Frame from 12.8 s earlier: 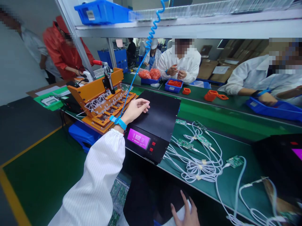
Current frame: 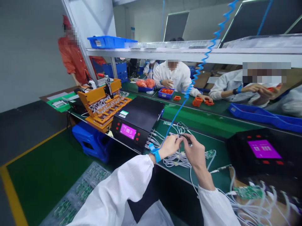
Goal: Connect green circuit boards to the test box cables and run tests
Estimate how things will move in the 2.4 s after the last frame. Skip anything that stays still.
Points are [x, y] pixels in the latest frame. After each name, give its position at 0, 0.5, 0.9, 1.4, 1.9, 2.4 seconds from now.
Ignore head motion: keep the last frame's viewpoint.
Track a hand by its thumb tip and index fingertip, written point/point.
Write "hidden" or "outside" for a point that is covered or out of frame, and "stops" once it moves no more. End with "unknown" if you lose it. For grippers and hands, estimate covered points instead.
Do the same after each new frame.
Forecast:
green circuit board: [182, 137] [193, 134] [196, 132] [201, 130] [185, 135] [186, 138]
green circuit board: hidden hidden [188, 137] [186, 138] [179, 134] [182, 138]
bundle of white test cables: [176, 158] [175, 156] [182, 157] [182, 154] [173, 154] [176, 157]
left hand: [183, 138]/[182, 145] [181, 141]/[182, 149] [195, 142]/[193, 149] [192, 143]/[188, 149] [180, 136]/[177, 135] [187, 135]/[184, 141]
right hand: [183, 137]/[182, 135] [199, 130]/[197, 134] [197, 125]/[194, 129] [204, 118]/[202, 124] [186, 138]/[186, 136] [191, 142]/[187, 140]

